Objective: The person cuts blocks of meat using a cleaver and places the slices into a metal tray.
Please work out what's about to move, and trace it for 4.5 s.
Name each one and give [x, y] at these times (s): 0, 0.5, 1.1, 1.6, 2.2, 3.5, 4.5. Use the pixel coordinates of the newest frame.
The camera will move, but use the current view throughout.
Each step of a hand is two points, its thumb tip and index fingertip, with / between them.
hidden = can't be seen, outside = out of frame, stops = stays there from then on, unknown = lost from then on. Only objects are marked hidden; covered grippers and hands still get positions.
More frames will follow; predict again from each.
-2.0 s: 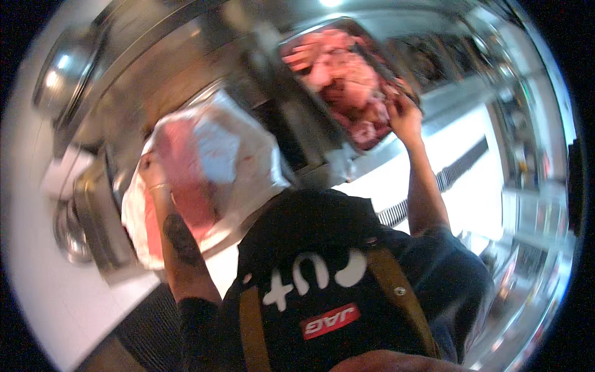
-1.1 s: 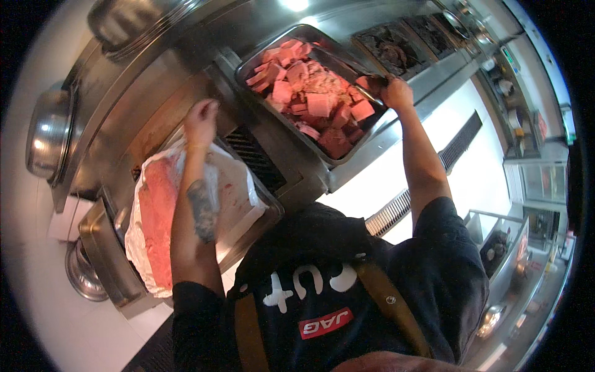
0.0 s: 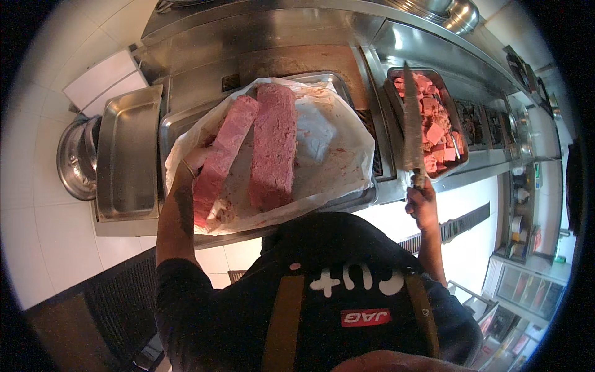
steel cleaver: [412, 126] [300, 107] [289, 111] [291, 69] [279, 67] [272, 118] [269, 131]
long narrow block of pink meat: [221, 156] [266, 152] [255, 169] [242, 178] [244, 176] [241, 181] [239, 181]
left hand: [220, 152]/[221, 135] [244, 149]/[226, 134] [208, 218]/[204, 211] [188, 225]/[189, 220] [190, 227]/[192, 224] [190, 226]/[191, 222] [190, 223]/[191, 219]
right hand: [410, 189]/[414, 185] [349, 155]/[341, 130] [343, 151]/[330, 130] [340, 133]/[330, 101] [324, 139]/[313, 114] [327, 153]/[310, 128] [334, 167]/[319, 149]

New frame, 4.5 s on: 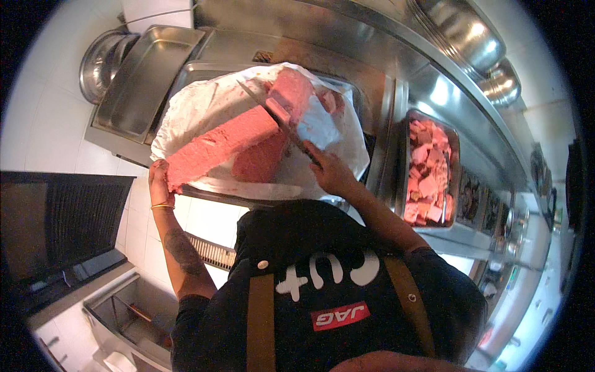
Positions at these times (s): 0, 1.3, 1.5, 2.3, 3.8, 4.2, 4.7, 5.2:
steel cleaver: [270, 112] [340, 151] [347, 147] [444, 171] [444, 173] [444, 169] [448, 171] [448, 176]
long narrow block of pink meat: [223, 144] [225, 131] [222, 133] [248, 131] stops
square slice of pink meat: [280, 110] [280, 110] [280, 110] [280, 110] [280, 110] [316, 122] [407, 147] hidden
left hand: [163, 162]/[166, 160] [168, 143]/[171, 145] [166, 145]/[165, 153] [429, 156]/[427, 145] [394, 153]/[398, 138] [319, 133]/[316, 113] [405, 153]/[396, 138] [334, 139]/[328, 126]
right hand: [315, 171]/[308, 147] [364, 206]/[374, 189] [371, 203]/[379, 187] [436, 215]/[445, 209] [435, 209]/[440, 203] [440, 206]/[439, 199] [438, 201]/[440, 202] [427, 204]/[438, 194]

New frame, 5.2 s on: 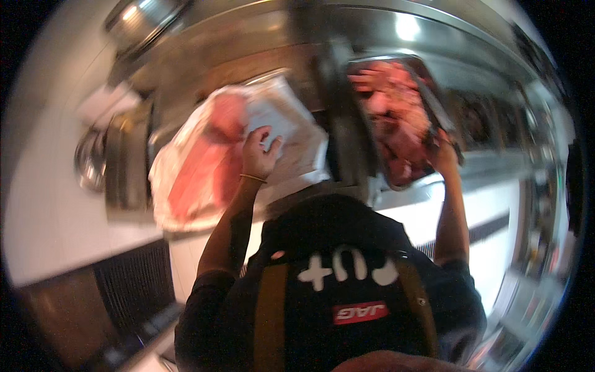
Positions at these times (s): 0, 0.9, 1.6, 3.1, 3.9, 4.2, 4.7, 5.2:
steel cleaver: [432, 107] [254, 112] [211, 132] [189, 85] [220, 129] [175, 95] [168, 91] [159, 105]
long narrow block of pink meat: [198, 172] [199, 176] [202, 185] [207, 179] stops
left hand: [278, 139]/[268, 130] [192, 181]/[197, 172] [157, 206]/[178, 199] [176, 213]/[178, 210] [173, 206]/[176, 204] stops
right hand: [425, 149]/[430, 132] [299, 156]/[286, 129] [251, 164]/[237, 141] [225, 146]/[212, 117] [253, 159]/[243, 140] [214, 143]/[201, 113] [199, 146]/[174, 112] [203, 148]/[178, 111]

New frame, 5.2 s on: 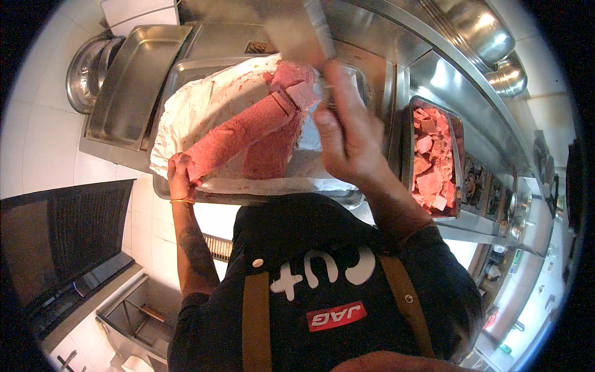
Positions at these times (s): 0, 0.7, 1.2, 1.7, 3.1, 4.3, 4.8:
steel cleaver: [299, 33] [303, 38] [333, 31] [348, 42] [298, 36] [291, 59] [278, 45]
left hand: [185, 156]/[184, 153] [186, 154]/[184, 153] [187, 156]/[185, 154] [187, 156]/[185, 155] [191, 157]/[188, 155] [193, 155]/[190, 153] [202, 149]/[198, 147]
right hand: [317, 114]/[332, 60] [309, 123]/[324, 81] [317, 106]/[332, 58] [329, 112]/[340, 67] [312, 120]/[320, 71] [306, 138]/[302, 102] [308, 128]/[310, 90]

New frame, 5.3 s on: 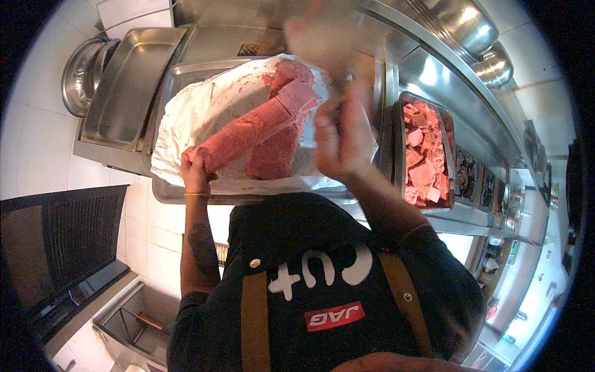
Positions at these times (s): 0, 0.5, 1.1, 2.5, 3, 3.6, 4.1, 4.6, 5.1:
steel cleaver: [321, 39] [327, 38] [370, 38] [285, 63] [282, 71] [303, 42] [282, 104] [332, 39] [323, 41]
long narrow block of pink meat: [244, 133] [244, 135] [246, 134] [245, 138] [247, 139] [251, 139] [249, 140] [251, 141] [257, 137]
left hand: [202, 148]/[198, 147] [204, 148]/[199, 147] [205, 148]/[199, 147] [209, 149]/[203, 149] [210, 148]/[205, 147] [213, 152]/[208, 151] [213, 150]/[208, 151] [217, 152]/[211, 154] [225, 147]/[218, 148]
right hand: [317, 114]/[332, 73] [311, 124]/[318, 86] [329, 107]/[346, 62] [317, 124]/[318, 89] [315, 133]/[315, 103] [332, 109]/[331, 66] [306, 152]/[306, 123] [338, 106]/[361, 55] [335, 110]/[352, 63]

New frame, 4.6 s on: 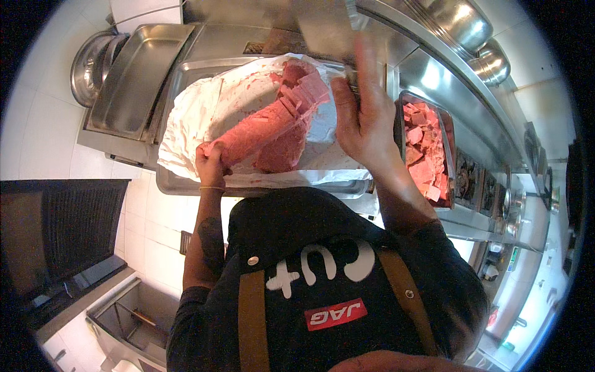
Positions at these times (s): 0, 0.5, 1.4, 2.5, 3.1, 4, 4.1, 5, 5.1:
steel cleaver: [327, 26] [320, 31] [318, 41] [340, 35] [299, 91] [320, 57] [297, 100] [310, 82] [300, 109]
long narrow block of pink meat: [252, 133] [258, 129] [257, 130] [259, 128] [260, 129] [259, 129] [258, 130] [266, 127] [263, 132]
left hand: [219, 142]/[212, 145] [226, 137]/[220, 139] [224, 139]/[218, 140] [228, 135]/[221, 137] [234, 132]/[225, 134] [232, 133]/[224, 136] [232, 135]/[224, 137] [241, 132]/[231, 134] [240, 135]/[232, 136]
right hand: [334, 88]/[353, 39] [332, 96]/[347, 50] [326, 101]/[343, 56] [334, 104]/[354, 63] [316, 137]/[319, 114] [325, 123]/[327, 91] [317, 146]/[314, 121] [315, 132]/[319, 95] [314, 152]/[315, 123]

